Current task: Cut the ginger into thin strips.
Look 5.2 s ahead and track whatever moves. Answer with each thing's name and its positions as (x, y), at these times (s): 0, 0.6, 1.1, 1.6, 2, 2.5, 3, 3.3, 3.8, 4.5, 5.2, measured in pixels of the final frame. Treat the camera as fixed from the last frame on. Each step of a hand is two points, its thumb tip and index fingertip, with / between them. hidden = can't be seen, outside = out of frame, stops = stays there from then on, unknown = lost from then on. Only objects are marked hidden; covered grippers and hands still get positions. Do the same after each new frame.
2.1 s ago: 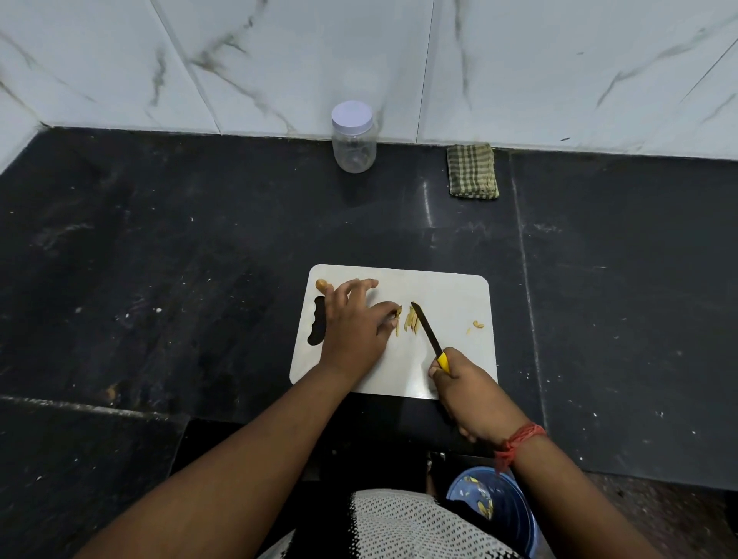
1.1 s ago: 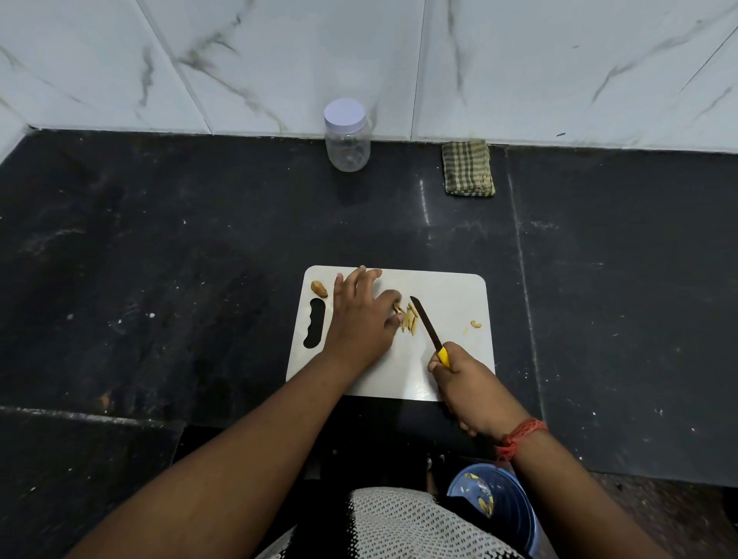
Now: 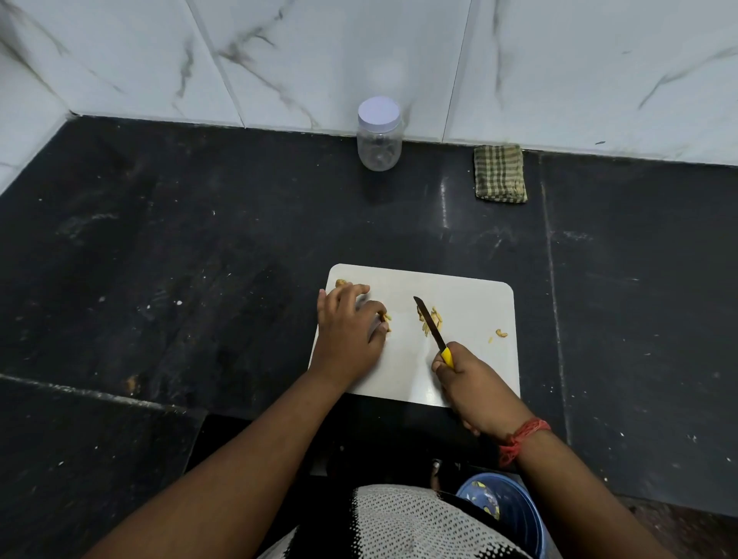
yellow-handled knife: (437, 337) (434, 339) (419, 352) (416, 350) (414, 349) (413, 344) (416, 347) (414, 344) (414, 345) (413, 354) (418, 362)
brown ginger slice: (386, 326) (392, 329) (398, 326) (399, 327) (400, 328) (399, 325) (402, 328) stops
left hand: (380, 326)/(380, 317) (383, 324)/(384, 318) (385, 320)/(381, 309) (391, 321)/(382, 305) (391, 323)/(380, 302) (390, 321)/(387, 286) (389, 319)/(393, 283) (391, 319)/(395, 285) stops
right hand: (436, 357)/(441, 371) (433, 361)/(438, 373) (425, 377)/(428, 387) (424, 377)/(427, 384) (423, 377)/(426, 381) (434, 383)/(425, 372) (436, 388)/(432, 373) (429, 383)/(428, 371) (423, 382)/(423, 375) (421, 389)/(424, 388) (428, 401)/(425, 395)

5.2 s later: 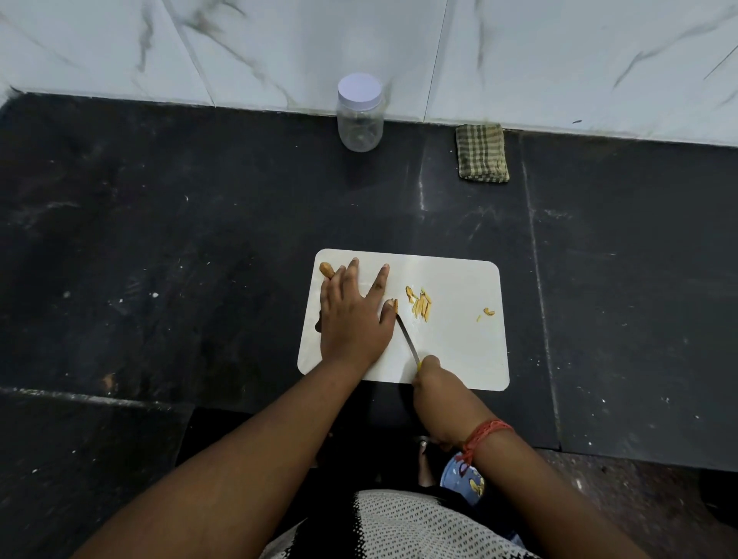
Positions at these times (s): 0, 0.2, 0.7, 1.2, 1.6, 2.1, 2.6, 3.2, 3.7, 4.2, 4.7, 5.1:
yellow-handled knife: (411, 343) (413, 352) (430, 331) (439, 320) (441, 315) (453, 313) (445, 312) (438, 313) (437, 315) (432, 318) (417, 334) (419, 333)
pale ginger strip: (380, 294) (380, 294) (380, 294) (380, 294) (380, 294) (381, 295) (381, 296) (387, 305) (384, 304) (391, 311) stops
left hand: (386, 299)/(379, 267) (385, 300)/(380, 266) (374, 307)/(380, 268) (363, 313)/(373, 278) (380, 329)/(372, 318) (402, 307)/(397, 298) (371, 305)/(363, 304) (378, 311)/(374, 306) (380, 308)/(377, 303) (386, 316)/(381, 302) (375, 312)/(375, 307) (380, 309)/(382, 304)
right hand: (422, 381)/(418, 376) (427, 391)/(425, 388) (433, 359)/(437, 370) (439, 342)/(443, 356) (440, 336)/(444, 349) (452, 334)/(456, 349) (444, 333)/(448, 348) (437, 333)/(441, 347) (435, 335)/(441, 348) (433, 339)/(440, 353) (425, 357)/(434, 366) (428, 358)/(434, 366)

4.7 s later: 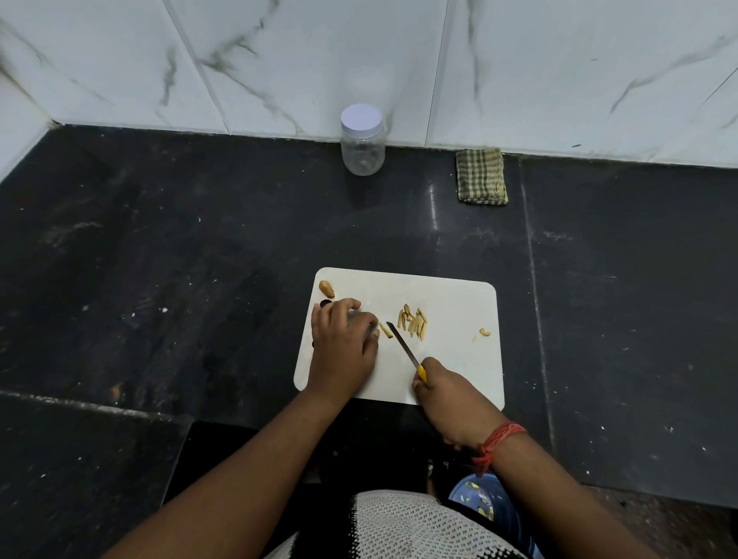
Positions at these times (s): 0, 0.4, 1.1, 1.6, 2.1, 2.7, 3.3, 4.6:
yellow-handled knife: (409, 354) (411, 353) (437, 338) (416, 332) (420, 329) (417, 333) (405, 337) (385, 334)
ginger chunk: (326, 288) (326, 288) (327, 289) (327, 290) (371, 316) (370, 316) (377, 320) (375, 322)
pale ginger strip: (385, 330) (386, 330) (398, 318) (398, 318) (398, 318) (398, 318) hidden hidden
left hand: (371, 331)/(371, 326) (375, 328)/(378, 323) (371, 308)/(377, 294) (321, 302)/(325, 291) (371, 322)/(371, 313) (369, 324)/(369, 310) (372, 317)/(374, 310) (370, 316)/(367, 318)
right hand: (417, 377)/(425, 386) (419, 377)/(425, 385) (440, 361)/(441, 371) (418, 353)/(422, 363) (423, 350)/(425, 359) (418, 354)/(422, 363) (412, 362)/(415, 371) (398, 367)/(400, 372)

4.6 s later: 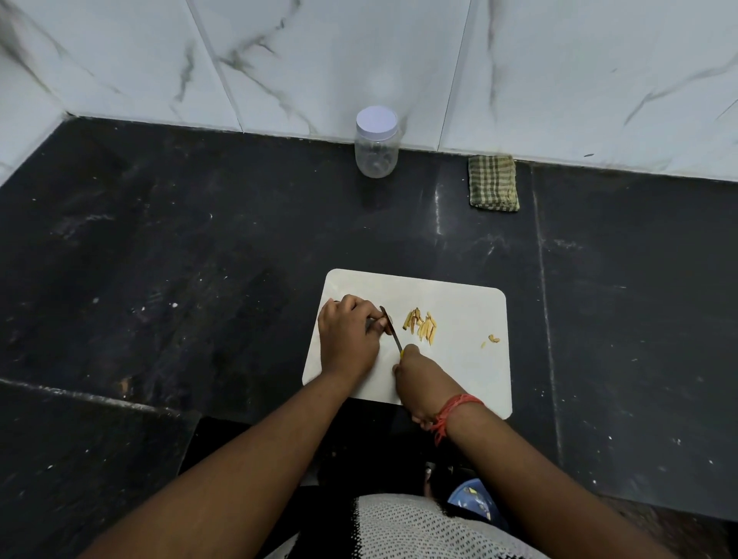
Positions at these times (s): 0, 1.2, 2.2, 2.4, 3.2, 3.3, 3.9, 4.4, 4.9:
yellow-handled knife: (395, 337) (410, 361) (391, 350) (388, 346) (411, 341) (410, 343) (394, 347) stops
right hand: (407, 370)/(411, 375) (415, 392)/(421, 399) (398, 380)/(400, 384) (394, 376)/(392, 378) (408, 362)/(413, 375) (407, 365)/(412, 377) (393, 371)/(401, 381) (398, 373)/(402, 376) (396, 370)/(400, 374)

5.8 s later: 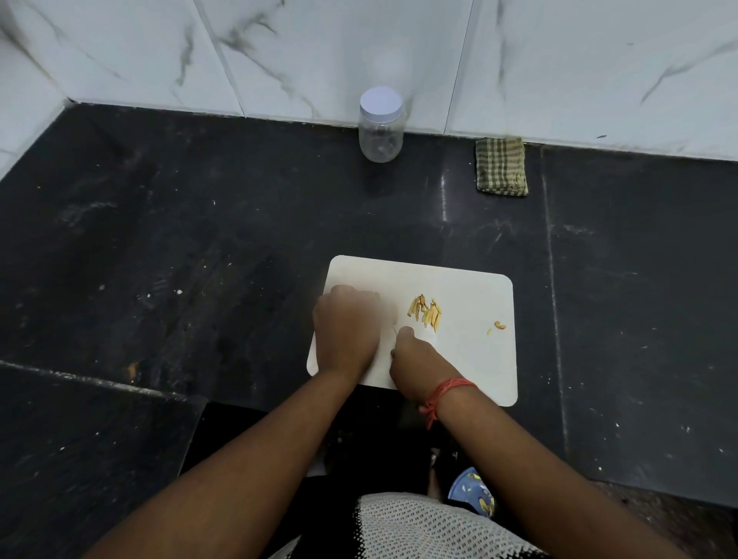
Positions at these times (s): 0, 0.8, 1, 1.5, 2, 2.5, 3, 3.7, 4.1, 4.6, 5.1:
yellow-handled knife: (392, 322) (404, 341) (407, 345) (402, 333) (403, 328) (390, 325) (387, 323) (398, 342) (408, 341) (391, 327) (386, 323)
right hand: (403, 354)/(402, 349) (424, 378)/(421, 366) (436, 394)/(429, 372) (409, 361)/(414, 367) (405, 355)/(412, 363) (395, 352)/(402, 357) (400, 357)/(401, 362) (422, 389)/(418, 371) (410, 367)/(416, 376) (396, 352)/(404, 360) (399, 356)/(401, 357)

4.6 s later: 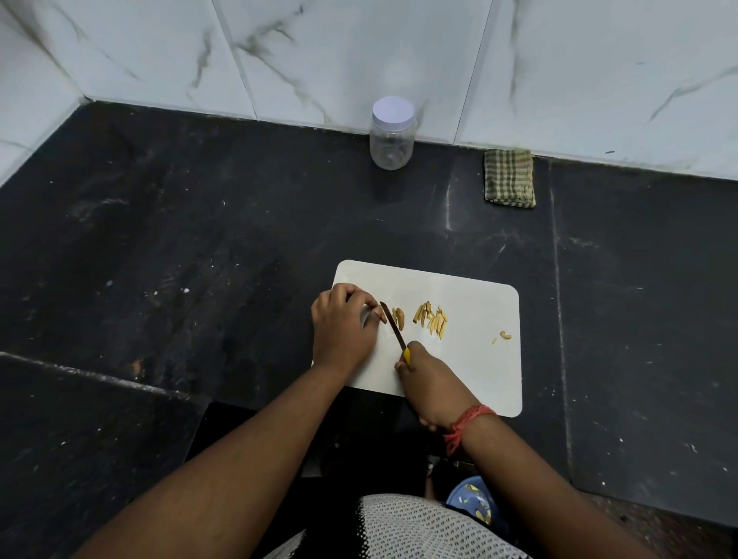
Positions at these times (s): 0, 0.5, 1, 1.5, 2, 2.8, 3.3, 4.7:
yellow-handled knife: (397, 333) (392, 329) (391, 326) (396, 334) (407, 352) (396, 332) (393, 330) (390, 326)
right hand: (401, 358)/(409, 367) (404, 363)/(406, 364) (406, 359)/(405, 354) (415, 379)/(414, 368) (410, 381)/(418, 389) (398, 357)/(406, 365) (398, 359)/(405, 365) (403, 362)/(404, 359)

